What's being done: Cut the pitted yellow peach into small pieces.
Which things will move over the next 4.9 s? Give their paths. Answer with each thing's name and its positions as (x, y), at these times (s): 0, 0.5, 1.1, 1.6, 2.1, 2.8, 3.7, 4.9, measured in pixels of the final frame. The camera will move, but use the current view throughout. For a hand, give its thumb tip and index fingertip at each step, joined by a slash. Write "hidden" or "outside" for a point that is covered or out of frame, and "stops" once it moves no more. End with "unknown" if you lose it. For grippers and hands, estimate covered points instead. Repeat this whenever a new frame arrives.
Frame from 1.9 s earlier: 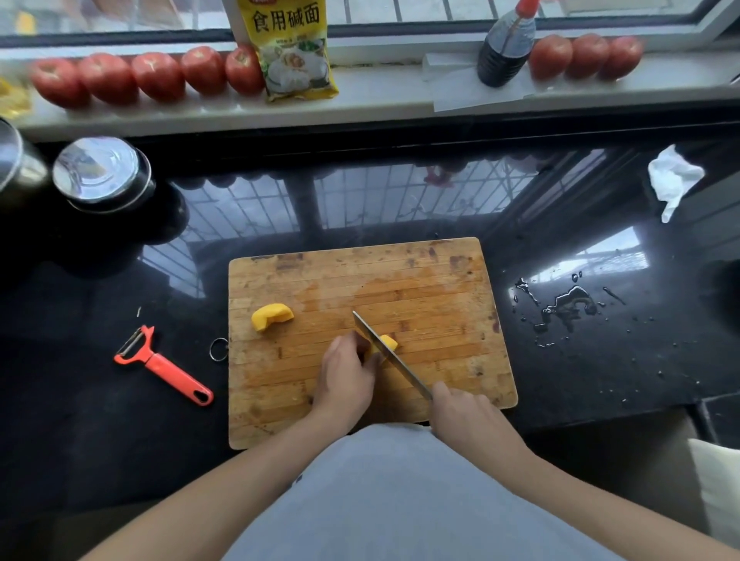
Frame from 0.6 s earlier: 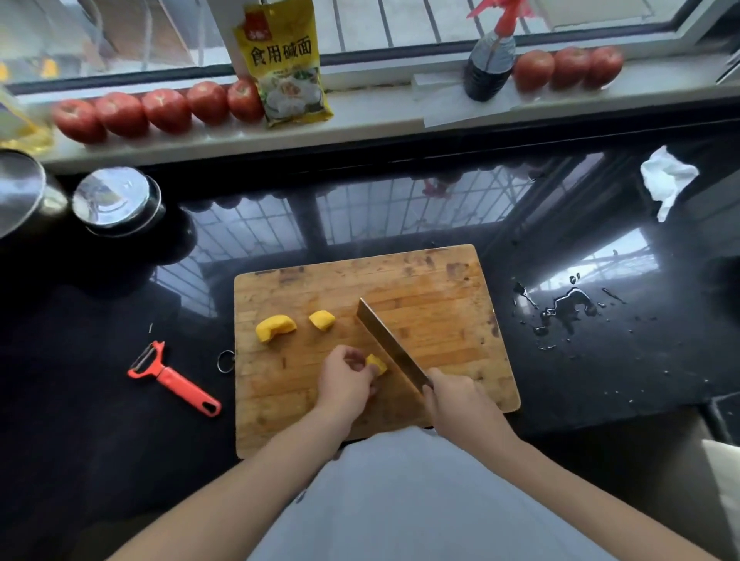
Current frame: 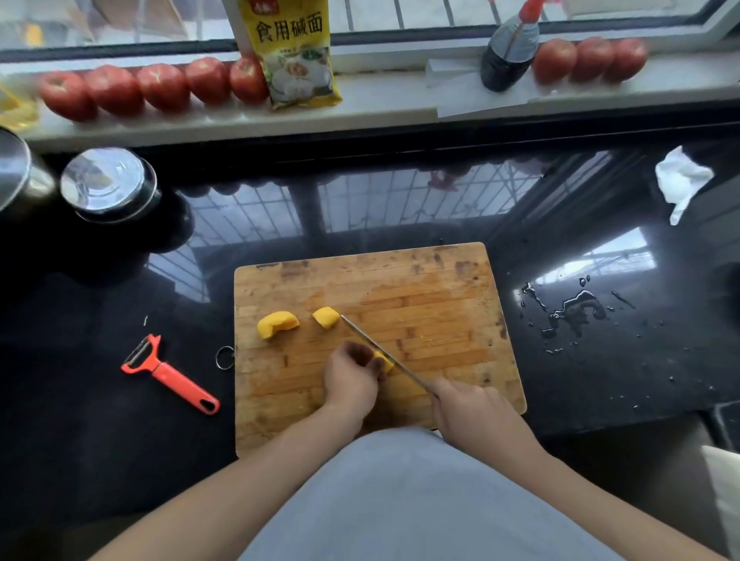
steel cleaver with wooden handle: (393, 360) (446, 337) (427, 349) (408, 367) (393, 337) (412, 364) (420, 376) (416, 369)
yellow peach chunk: (384, 361) (388, 351) (399, 364) stops
left hand: (374, 360)/(371, 357) (381, 331)/(371, 343) (394, 359)/(388, 353) (400, 369)/(392, 358) (400, 358)/(392, 353) (395, 363)/(390, 358) stops
right hand: (438, 401)/(440, 409) (466, 373)/(472, 395) (452, 389)/(458, 406) (467, 431)/(470, 428) (431, 367)/(435, 382) (455, 400)/(461, 411) (472, 423)/(479, 431) (460, 409)/(463, 421)

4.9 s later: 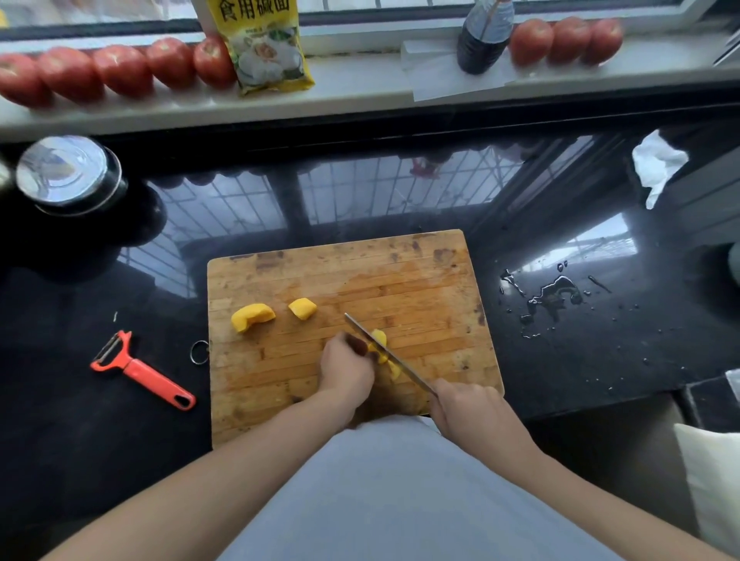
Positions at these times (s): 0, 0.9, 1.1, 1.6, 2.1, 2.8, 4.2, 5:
steel cleaver with wooden handle: (393, 357) (400, 347) (402, 347) (386, 342) (380, 351) (396, 345) (398, 350) (391, 355)
right hand: (436, 395)/(440, 407) (429, 385)/(437, 397) (431, 385)/(439, 399) (415, 387)/(417, 397) (409, 395)/(413, 407) (427, 387)/(435, 402) (427, 390)/(435, 403) (432, 403)/(435, 413)

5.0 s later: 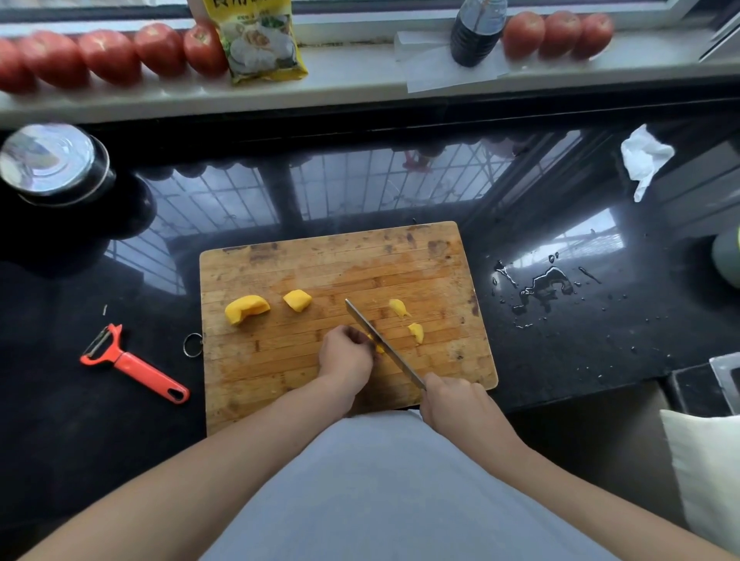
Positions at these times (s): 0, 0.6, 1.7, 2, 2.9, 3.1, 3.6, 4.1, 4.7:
steel cleaver with wooden handle: (387, 346) (403, 315) (372, 316) (393, 329) (372, 324) (369, 302) (404, 350) (437, 341) (433, 353)
yellow peach chunk: (378, 347) (372, 345) (377, 344) (377, 343) (376, 344) (379, 339) (414, 326) (421, 319) (432, 302)
left hand: (365, 343)/(367, 342) (369, 343)/(376, 325) (373, 350)/(386, 370) (376, 344)/(386, 357) (375, 350)/(390, 360) (380, 343)/(391, 357) (336, 277)/(345, 284) (425, 348)/(430, 343) (420, 317)/(419, 312)
right hand: (428, 392)/(431, 401) (424, 351)/(428, 365) (409, 357)/(410, 367) (422, 370)/(429, 380) (411, 365)/(412, 374) (399, 339)/(402, 350) (476, 353)/(467, 350) (469, 341)/(459, 347) (483, 373)/(471, 372)

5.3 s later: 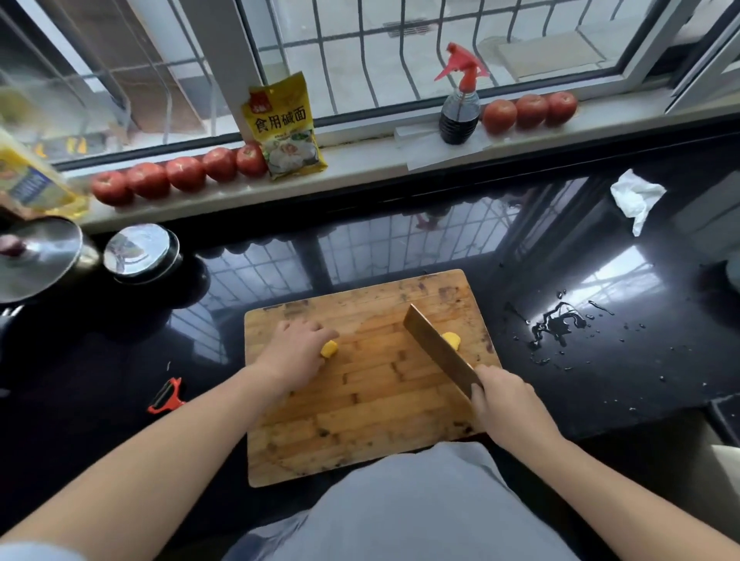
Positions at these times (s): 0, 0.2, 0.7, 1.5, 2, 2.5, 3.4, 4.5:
steel cleaver with wooden handle: (443, 353) (434, 351) (411, 371) (434, 364) (389, 355) (387, 367) stops
yellow peach chunk: (328, 348) (342, 360) (378, 390) (372, 375) (375, 376) (374, 375) (383, 386) (381, 383)
left hand: (323, 351)/(339, 330) (352, 359)/(348, 352) (379, 400)/(376, 368) (355, 375)/(354, 377) (377, 373)/(372, 364) (372, 370)/(368, 368) (380, 381)/(377, 386) (385, 371)/(388, 385)
right hand: (474, 380)/(477, 395) (464, 379)/(464, 393) (438, 399)/(436, 411) (456, 395)/(454, 407) (422, 388)/(426, 396) (419, 401)/(422, 408) (422, 406)/(425, 412) (427, 411)/(425, 414)

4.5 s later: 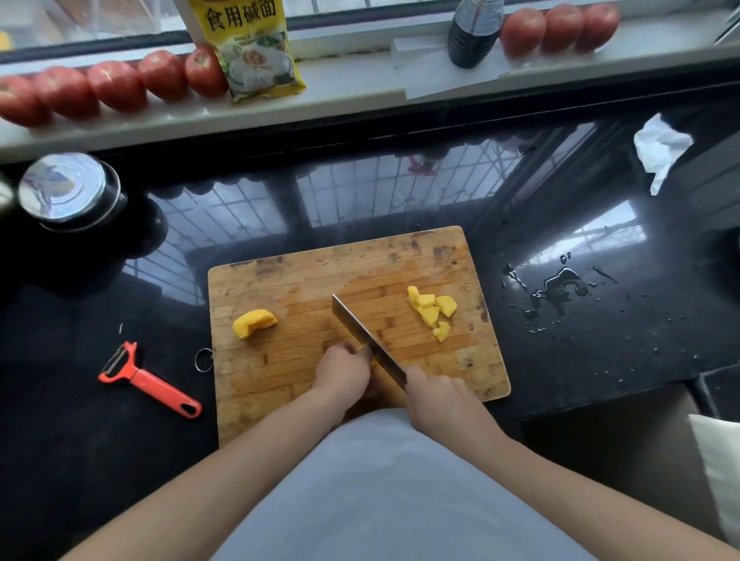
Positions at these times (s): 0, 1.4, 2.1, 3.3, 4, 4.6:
steel cleaver with wooden handle: (371, 342) (381, 356) (360, 322) (352, 326) (368, 351) (357, 350)
left hand: (370, 342)/(373, 356) (360, 355)/(363, 353) (361, 357)/(369, 354) (356, 356)/(365, 352) (360, 363)/(367, 359) (359, 363)/(373, 354)
right hand: (416, 389)/(414, 394) (423, 399)/(425, 407) (399, 373)/(397, 375) (388, 371)/(389, 375) (416, 390)/(416, 398) (406, 386)/(408, 390)

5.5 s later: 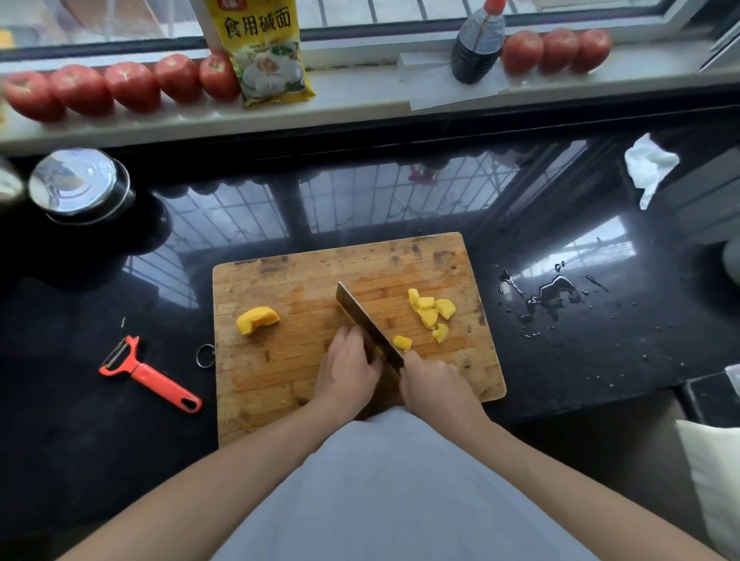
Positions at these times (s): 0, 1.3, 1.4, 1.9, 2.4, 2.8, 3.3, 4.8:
steel cleaver with wooden handle: (371, 327) (399, 341) (400, 333) (385, 338) (378, 360) (374, 334) (372, 357) (397, 325)
left hand: (379, 349)/(373, 338) (379, 355)/(376, 349) (371, 356)/(359, 361) (368, 366)/(374, 391) (368, 368)/(379, 391) (366, 369)/(378, 388) (369, 367)/(380, 386) (369, 358)/(375, 370)
right hand: (403, 366)/(408, 378) (426, 377)/(434, 385) (431, 367)/(440, 378) (413, 377)/(422, 387) (425, 402)/(426, 407) (408, 375)/(415, 387) (416, 397)/(417, 403) (424, 362)/(431, 374)

